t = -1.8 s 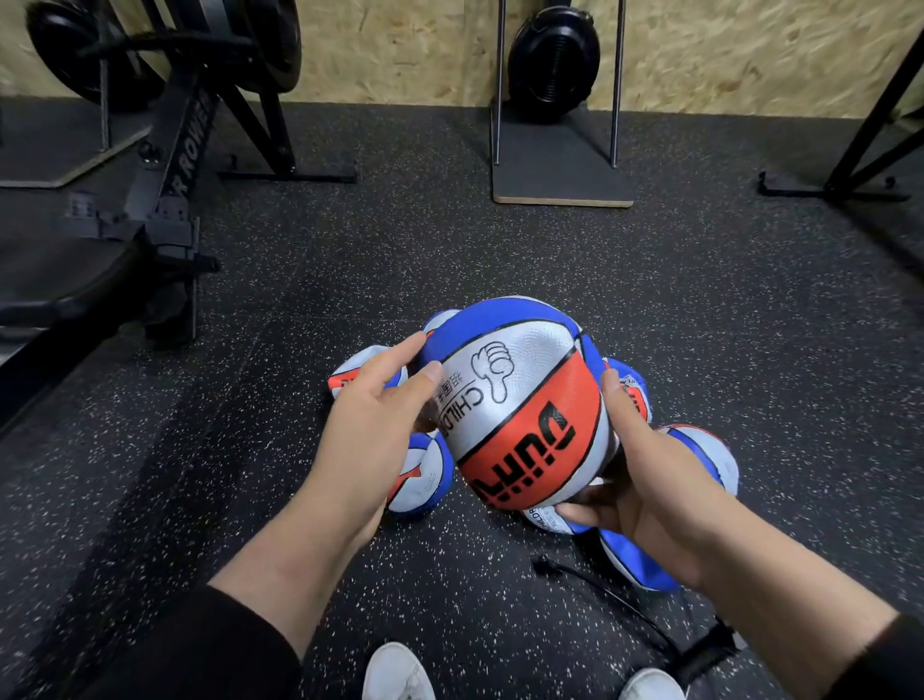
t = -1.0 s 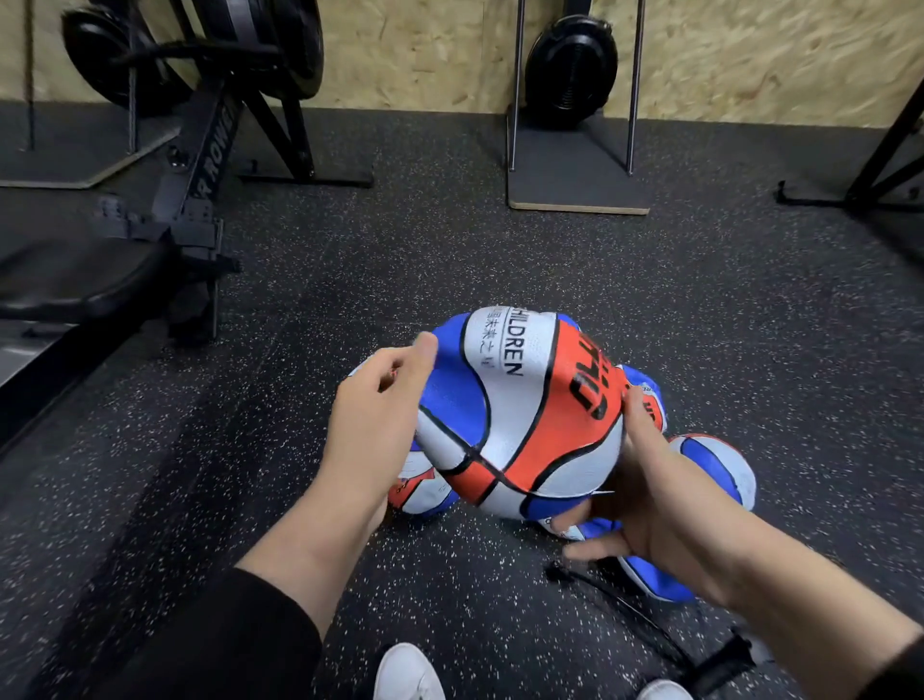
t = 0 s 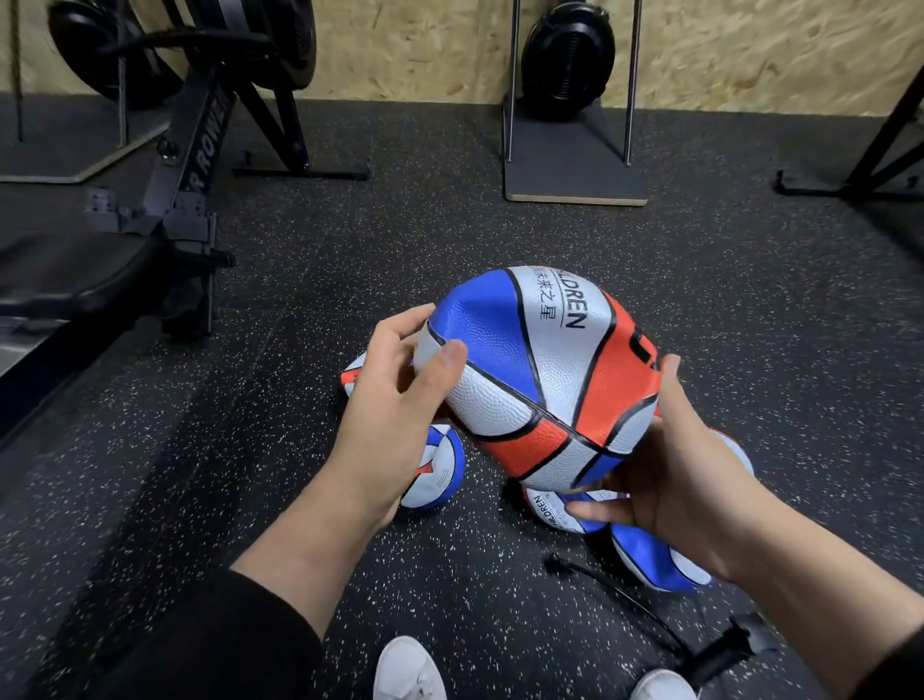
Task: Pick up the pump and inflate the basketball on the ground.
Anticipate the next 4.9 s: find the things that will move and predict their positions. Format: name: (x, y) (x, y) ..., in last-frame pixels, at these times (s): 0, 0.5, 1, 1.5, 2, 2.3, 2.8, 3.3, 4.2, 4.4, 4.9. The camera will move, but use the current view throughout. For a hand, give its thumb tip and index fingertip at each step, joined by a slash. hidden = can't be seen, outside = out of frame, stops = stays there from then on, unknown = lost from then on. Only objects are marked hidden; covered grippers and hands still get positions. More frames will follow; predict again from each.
red, white and blue basketball: (539, 378) (545, 371) (522, 401) (481, 482) (503, 529) (501, 534) (543, 551) (553, 559) (555, 574) stops
black hand pump with hose: (716, 655) (716, 655) (716, 655) (716, 655) (716, 655) (716, 655) (695, 657) (706, 643) (688, 651) stops
left hand: (464, 348)/(446, 318) (520, 402)/(453, 305) (527, 459)/(481, 302) (492, 493)/(454, 419) (521, 551)/(490, 481) (516, 553)/(487, 487) (557, 563)/(534, 494) (572, 578)/(549, 506) (573, 582)/(556, 515) (577, 587)/(561, 520) (581, 584)/(564, 521)
right hand: (660, 357)/(558, 418) (594, 399)/(616, 330) (610, 420)/(591, 359) (562, 464)/(563, 459) (572, 576)/(563, 538) (567, 569)/(560, 550) (617, 536)/(608, 544) (613, 553)/(617, 528) (605, 547)/(610, 540) (608, 546)/(614, 535) (613, 548)/(616, 535)

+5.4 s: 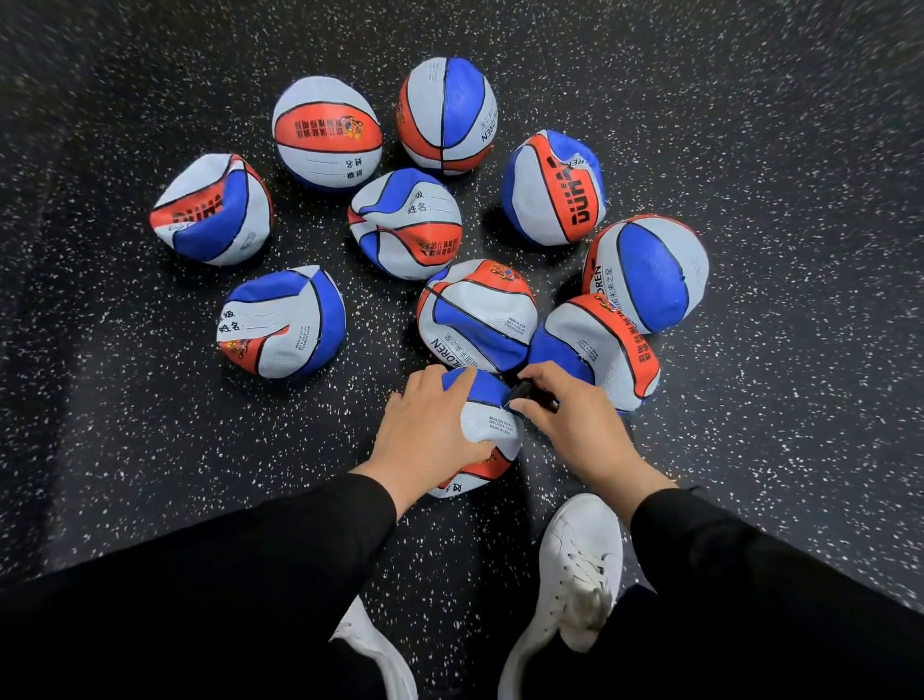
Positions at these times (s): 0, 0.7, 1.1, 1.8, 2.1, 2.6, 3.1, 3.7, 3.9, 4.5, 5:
red, white and blue basketball: (463, 432) (459, 432) (457, 431) (461, 434) (458, 437) (487, 443) (491, 441) (495, 438) (494, 440) (490, 438) (489, 446)
black hand pump with hose: (614, 491) (648, 493) (651, 493) (639, 500) (639, 500) (623, 497) (668, 491) (646, 484) (652, 489) (679, 492) (672, 493)
left hand: (497, 438)/(470, 369) (497, 438)/(467, 365) (497, 441)/(465, 365) (489, 446)/(465, 371) (483, 462)/(450, 368) (509, 464)/(469, 374) (513, 463)/(466, 372) (513, 461)/(473, 371) (511, 465)/(467, 370) (500, 454)/(490, 373) (516, 467)/(525, 376)
right hand: (513, 402)/(519, 378) (502, 414)/(497, 387) (502, 420)/(494, 381) (516, 373)/(512, 359) (659, 458)/(634, 400) (627, 483)/(649, 489) (673, 417)/(678, 432) (639, 465)/(645, 473) (662, 471)/(667, 471) (701, 427)/(722, 462) (692, 437)/(711, 469)

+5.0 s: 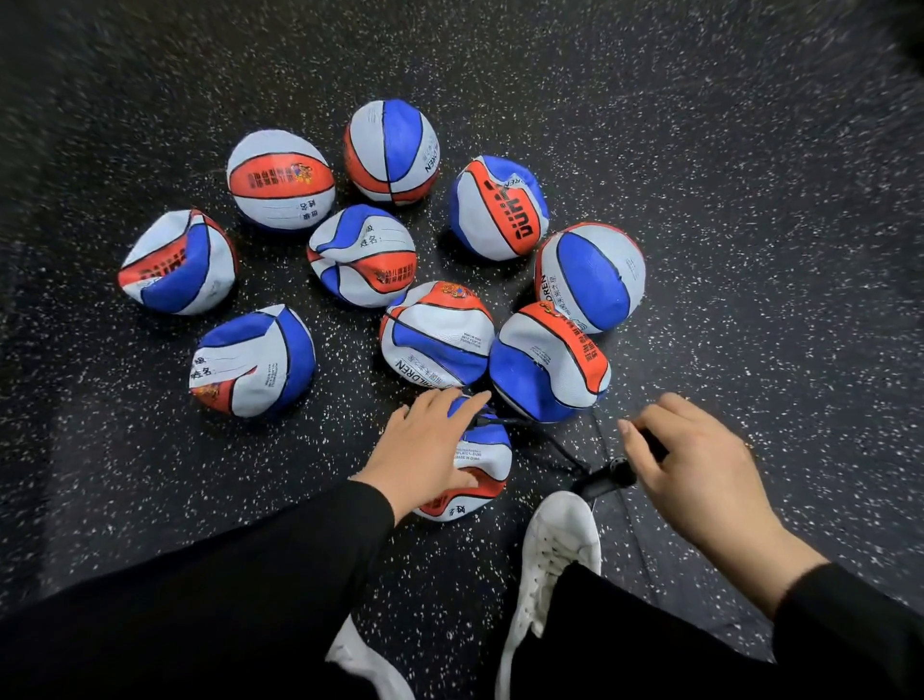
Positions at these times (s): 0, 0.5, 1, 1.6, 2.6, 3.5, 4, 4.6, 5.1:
black hand pump with hose: (609, 478) (602, 473) (581, 479) (595, 479) (602, 480) (598, 481) (591, 483) (594, 477) (612, 484)
left hand: (482, 473)/(482, 386) (470, 448)/(475, 402) (481, 462)/(451, 383) (470, 461)/(436, 384) (477, 477)/(439, 392) (479, 481)/(436, 391) (480, 477)/(437, 391) (484, 478)/(451, 391) (485, 475)/(452, 390)
right hand: (625, 425)/(646, 452) (626, 419)/(645, 454) (585, 463)/(602, 479) (616, 437)/(630, 462) (625, 444)/(634, 471) (624, 443)/(632, 475) (603, 459)/(621, 485) (601, 416)/(603, 444) (631, 451)/(643, 478)

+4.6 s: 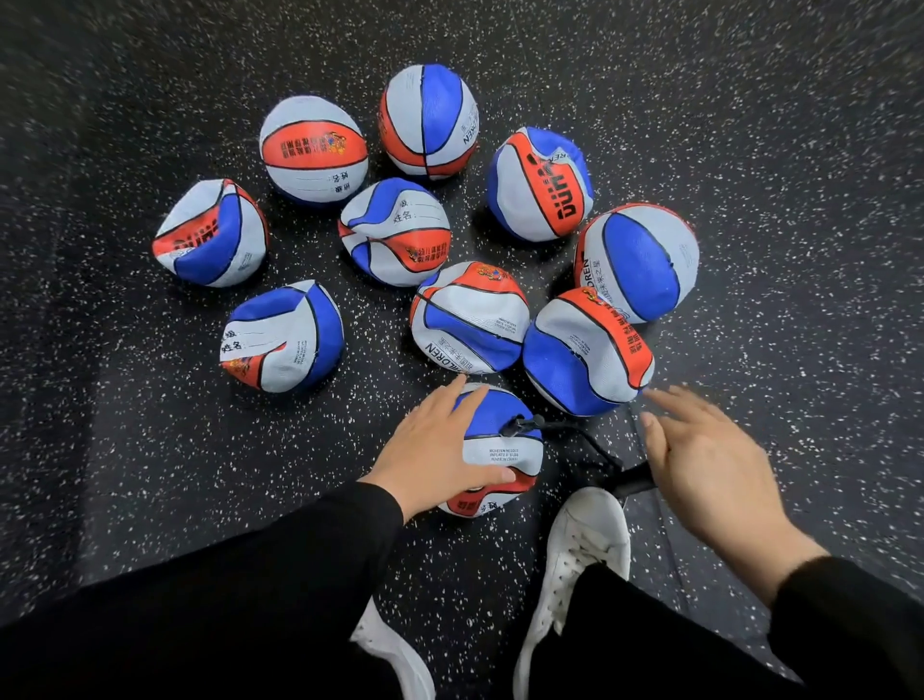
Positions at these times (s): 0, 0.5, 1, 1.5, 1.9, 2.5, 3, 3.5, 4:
black hand pump with hose: (635, 479) (654, 488) (629, 483) (621, 480) (645, 478) (616, 476) (642, 479) (634, 481) (698, 497)
right hand: (646, 415)/(644, 444) (677, 454)/(687, 483) (643, 431)/(641, 462) (621, 451)/(639, 483) (667, 400)/(673, 445) (610, 453)/(631, 486) (657, 418)/(662, 461) (648, 438)/(655, 461) (687, 368)/(700, 414)

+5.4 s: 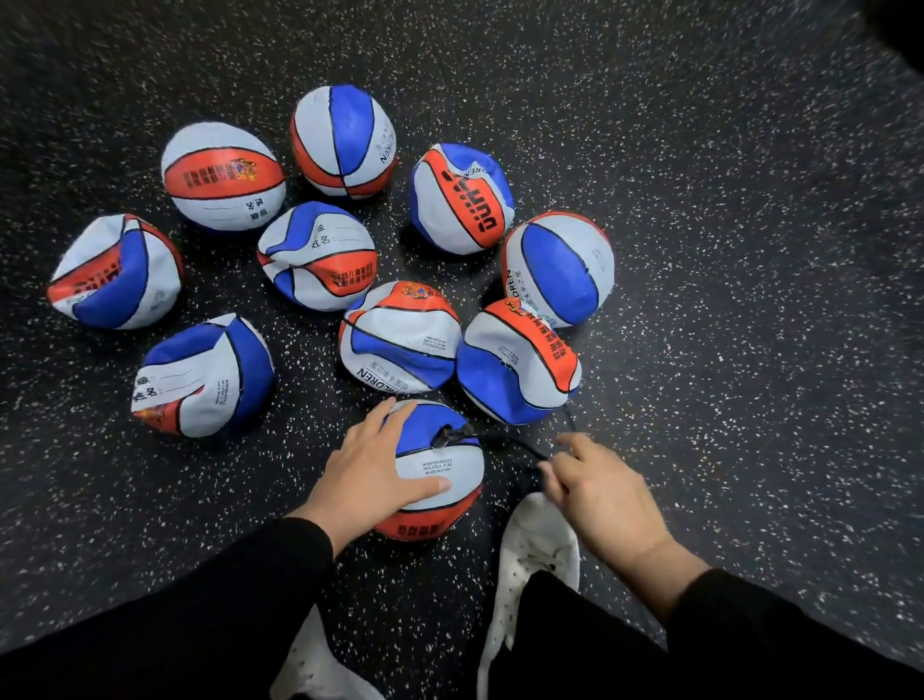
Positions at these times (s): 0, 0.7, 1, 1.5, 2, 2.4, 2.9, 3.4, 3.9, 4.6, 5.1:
black hand pump with hose: (554, 488) (578, 495) (566, 491) (572, 492) (568, 492) (566, 490) (585, 489) (566, 488) (574, 488) (561, 488) (579, 490)
left hand: (448, 480)/(411, 394) (452, 477)/(417, 393) (454, 474)/(419, 394) (454, 492)/(416, 394) (457, 499)/(417, 393) (457, 493)/(419, 389) (458, 494)/(423, 390) (458, 490)/(424, 389) (459, 491)/(424, 391) (447, 478)/(414, 394) (446, 476)/(418, 396)
right hand: (548, 461)/(565, 478) (552, 452)/(581, 471) (555, 460)/(569, 483) (556, 456)/(577, 485) (562, 428)/(578, 462) (550, 452)/(572, 480) (587, 416)/(612, 455) (559, 449)/(578, 479) (565, 449)/(588, 477) (555, 446)/(573, 475) (585, 448)/(603, 477)

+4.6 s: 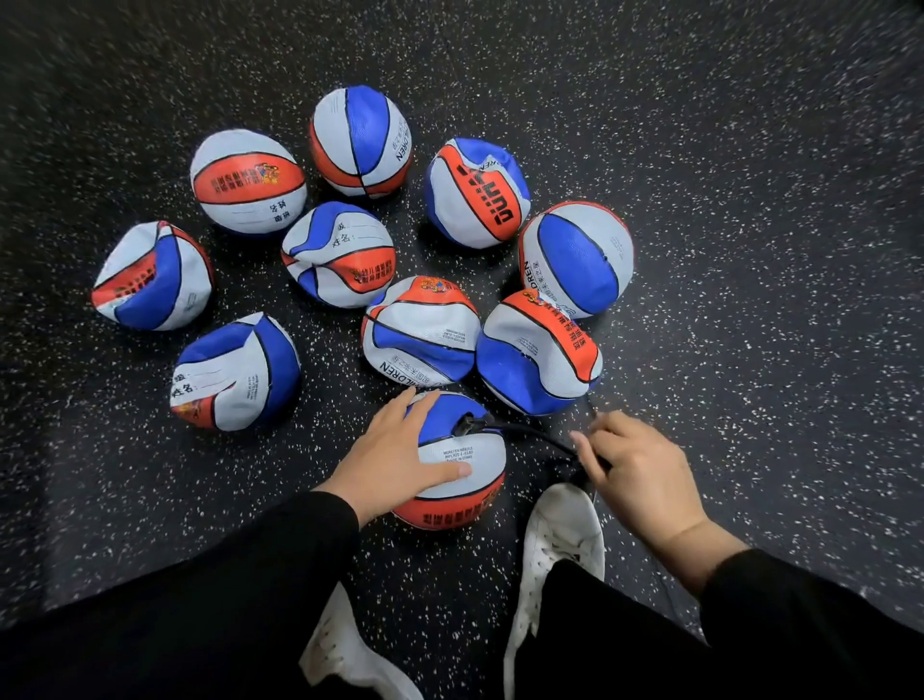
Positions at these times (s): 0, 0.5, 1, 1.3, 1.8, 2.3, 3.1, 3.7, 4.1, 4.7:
black hand pump with hose: (583, 475) (601, 477) (602, 471) (582, 474) (613, 456) (591, 470) (590, 482) (580, 489) stops
left hand: (469, 466)/(435, 385) (468, 465)/(439, 387) (470, 458)/(439, 384) (469, 453)/(440, 381) (469, 456)/(438, 382) (470, 461)/(439, 386) (469, 461)/(456, 392) (453, 431)/(458, 396) (453, 433)/(456, 396) (454, 435)/(462, 412)
right hand: (576, 433)/(595, 462) (607, 435)/(626, 464) (613, 402)/(638, 445) (581, 440)/(600, 470) (632, 375)/(650, 407) (586, 433)/(605, 458) (562, 443)/(574, 419) (443, 410)/(489, 423) (435, 407)/(491, 426) (434, 428)/(463, 424)

